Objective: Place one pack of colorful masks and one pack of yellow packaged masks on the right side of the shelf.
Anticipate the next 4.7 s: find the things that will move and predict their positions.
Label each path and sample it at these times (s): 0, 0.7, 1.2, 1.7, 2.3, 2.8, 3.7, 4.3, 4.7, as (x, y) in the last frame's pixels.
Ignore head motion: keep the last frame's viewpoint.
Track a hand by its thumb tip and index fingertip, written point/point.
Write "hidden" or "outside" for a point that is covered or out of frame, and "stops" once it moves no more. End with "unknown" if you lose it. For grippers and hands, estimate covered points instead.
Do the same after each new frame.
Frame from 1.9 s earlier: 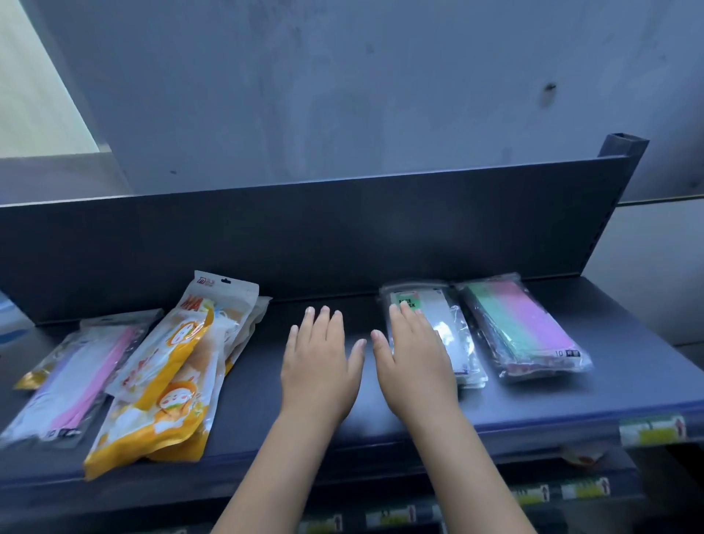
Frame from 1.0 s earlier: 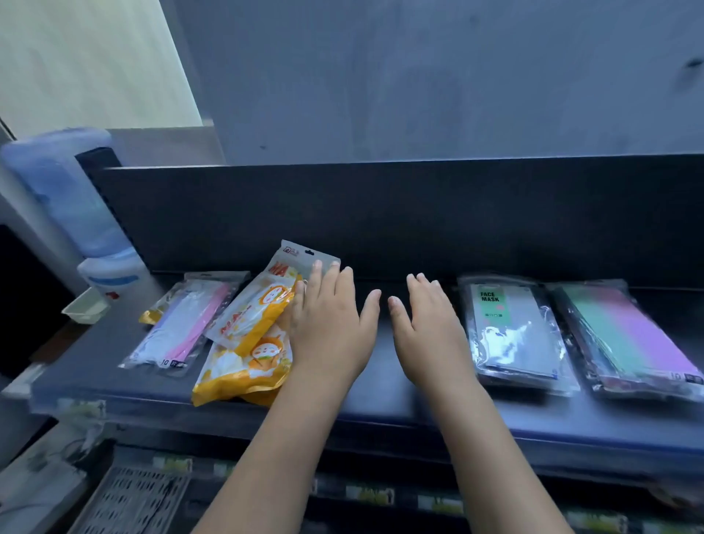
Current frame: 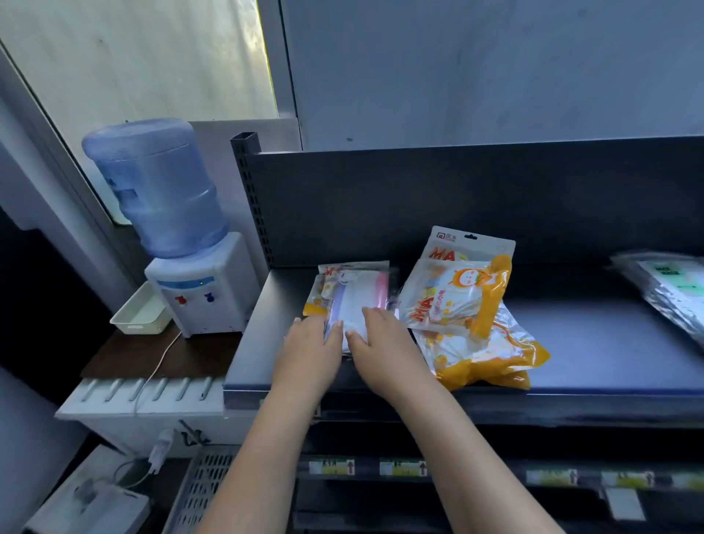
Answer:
clear pack of pink, white and purple masks: (357, 302) (300, 320) (264, 323) (260, 326) (255, 320) (360, 271) (626, 276) outside outside
yellow cartoon mask pack: (321, 292) (321, 292) (332, 304) (326, 308) (327, 292) (464, 253) outside outside outside
left hand: (336, 321)/(332, 339) (271, 344)/(270, 327) (236, 344)/(232, 329) (231, 348)/(226, 332) (230, 332)/(225, 321) (342, 299)/(334, 287) (633, 300)/(617, 286) outside outside
right hand: (354, 330)/(363, 320) (339, 327)/(349, 310) (337, 321)/(349, 320) (343, 322)/(367, 277) (350, 286)/(345, 281) (505, 242)/(495, 239) outside outside outside

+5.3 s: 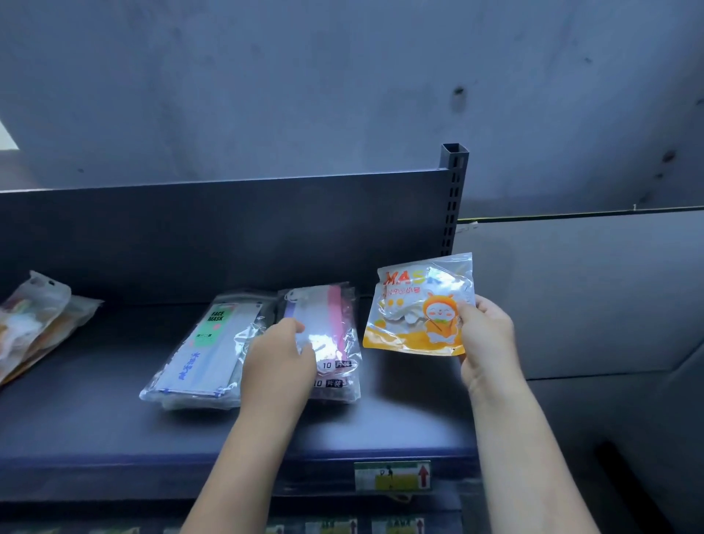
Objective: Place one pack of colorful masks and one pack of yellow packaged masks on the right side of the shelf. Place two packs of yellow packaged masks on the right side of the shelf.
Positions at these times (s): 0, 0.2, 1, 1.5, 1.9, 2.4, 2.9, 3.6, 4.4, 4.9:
yellow cartoon mask pack: (418, 306) (418, 310) (403, 321) (405, 327) stops
left hand: (300, 345)/(299, 325) (301, 339)/(304, 322) (436, 368)/(410, 347) (395, 307)/(376, 288) (285, 307)/(262, 280) (103, 333)/(125, 291) (13, 324)/(16, 291) outside outside outside
right hand: (459, 302)/(448, 296) (459, 306)/(447, 301) (447, 331)/(445, 333) (410, 296)/(423, 272) (294, 303)/(322, 268) (141, 327)/(183, 294) (31, 324)/(84, 296) outside outside outside

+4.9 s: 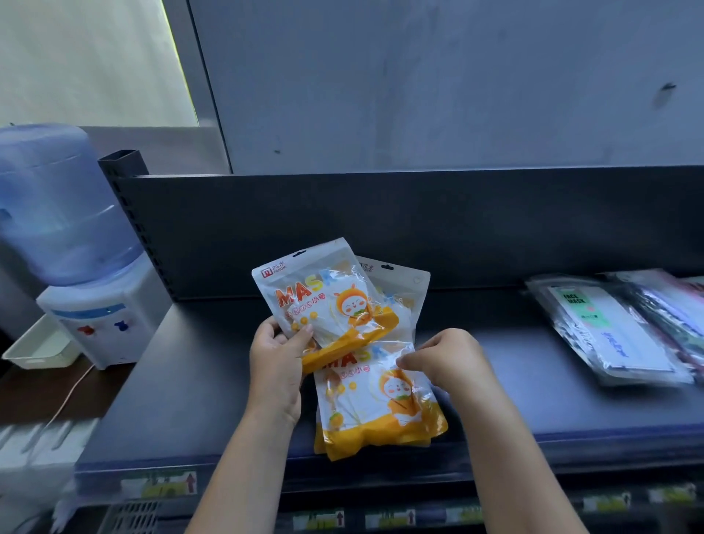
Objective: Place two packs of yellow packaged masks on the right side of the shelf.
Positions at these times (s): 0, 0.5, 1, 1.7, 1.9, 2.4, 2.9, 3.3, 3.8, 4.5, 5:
yellow cartoon mask pack: (323, 303) (317, 302) (403, 306) (641, 299) (678, 286) outside outside outside outside outside hidden
yellow cartoon mask pack: (376, 394) (405, 349) (507, 315) outside outside outside outside outside outside outside (702, 302)
left hand: (311, 326)/(303, 315) (298, 328)/(292, 316) (394, 327)/(385, 305) (656, 317)/(635, 288) (691, 299)/(670, 270) outside outside outside outside outside outside
right hand: (398, 365)/(415, 367) (431, 329)/(431, 332) (554, 303)/(537, 299) outside outside outside outside outside outside outside outside

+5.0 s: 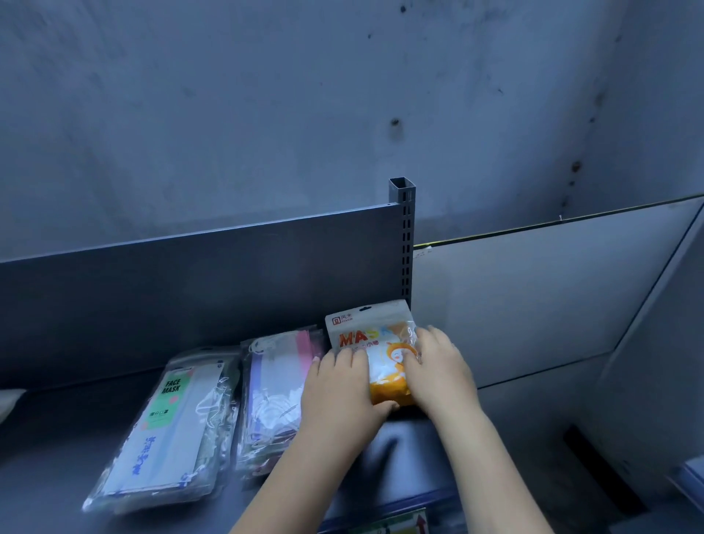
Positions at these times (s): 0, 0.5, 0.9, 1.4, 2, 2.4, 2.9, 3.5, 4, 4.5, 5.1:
yellow cartoon mask pack: (380, 350) (400, 335) stops
yellow cartoon mask pack: outside outside outside outside outside outside outside outside (68, 426) (159, 404) (263, 348)
yellow cartoon mask pack: outside outside outside outside outside outside outside outside (166, 382) (259, 378) (373, 336)
left hand: (391, 397)/(363, 355) (254, 358)/(227, 330) (189, 374)/(159, 342) (85, 384)/(61, 349) outside outside outside outside (4, 397)/(15, 395) (99, 381)/(107, 388) (213, 335)/(220, 345)
right hand: (408, 353)/(413, 342) (269, 351)/(291, 314) (198, 374)/(226, 336) (101, 387)/(149, 348) outside outside outside outside (156, 400)/(149, 394) (269, 383)/(264, 378) (401, 328)/(395, 338)

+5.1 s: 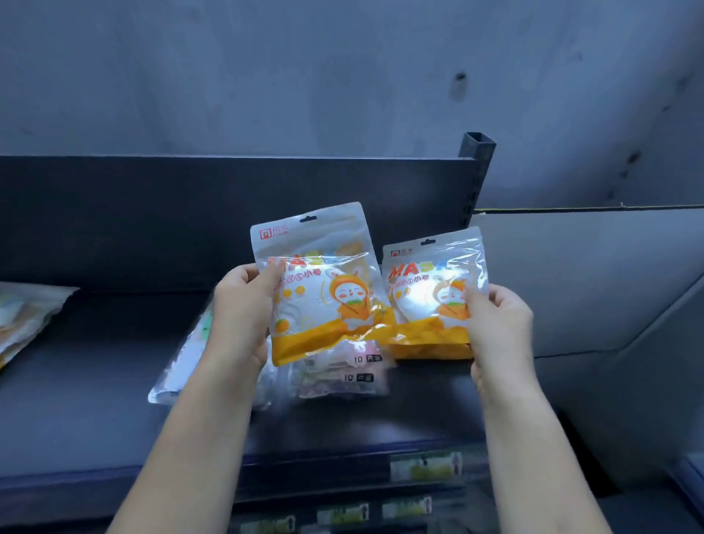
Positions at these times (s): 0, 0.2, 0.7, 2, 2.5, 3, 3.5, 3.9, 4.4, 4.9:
yellow cartoon mask pack: (321, 284) (342, 279) (346, 282) (421, 288) (421, 289) (449, 288) (449, 288) (449, 288) (449, 288) hidden
yellow cartoon mask pack: (433, 288) (441, 300) (432, 307) (450, 341) hidden hidden hidden hidden hidden hidden
left hand: (282, 262)/(284, 273) (313, 256)/(315, 268) (328, 262)/(322, 273) (444, 294)/(423, 277) (429, 289)/(410, 273) (325, 275)/(294, 247) (220, 297)/(193, 262) (202, 283)/(170, 256) (90, 290)/(65, 264) outside
right hand: (466, 285)/(457, 294) (472, 283)/(470, 304) (479, 297)/(489, 295) (477, 292)/(477, 280) (466, 286)/(465, 273) (347, 278)/(370, 245) (237, 296)/(276, 258) (233, 281)/(269, 248) (110, 281)/(159, 249) outside/(15, 336)

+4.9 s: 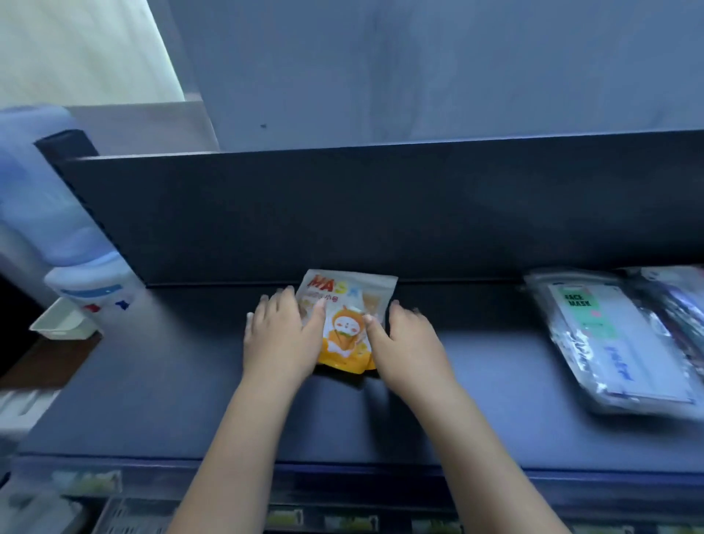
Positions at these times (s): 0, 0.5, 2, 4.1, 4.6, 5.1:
yellow cartoon mask pack: (344, 317) (324, 315) (287, 293) hidden hidden outside
yellow cartoon mask pack: (372, 358) hidden (373, 286) outside outside outside
left hand: (318, 299)/(287, 288) (290, 320)/(271, 295) (267, 288)/(265, 284) unknown
right hand: (370, 314)/(381, 321) (349, 312)/(354, 303) (396, 272)/(387, 269) outside outside outside

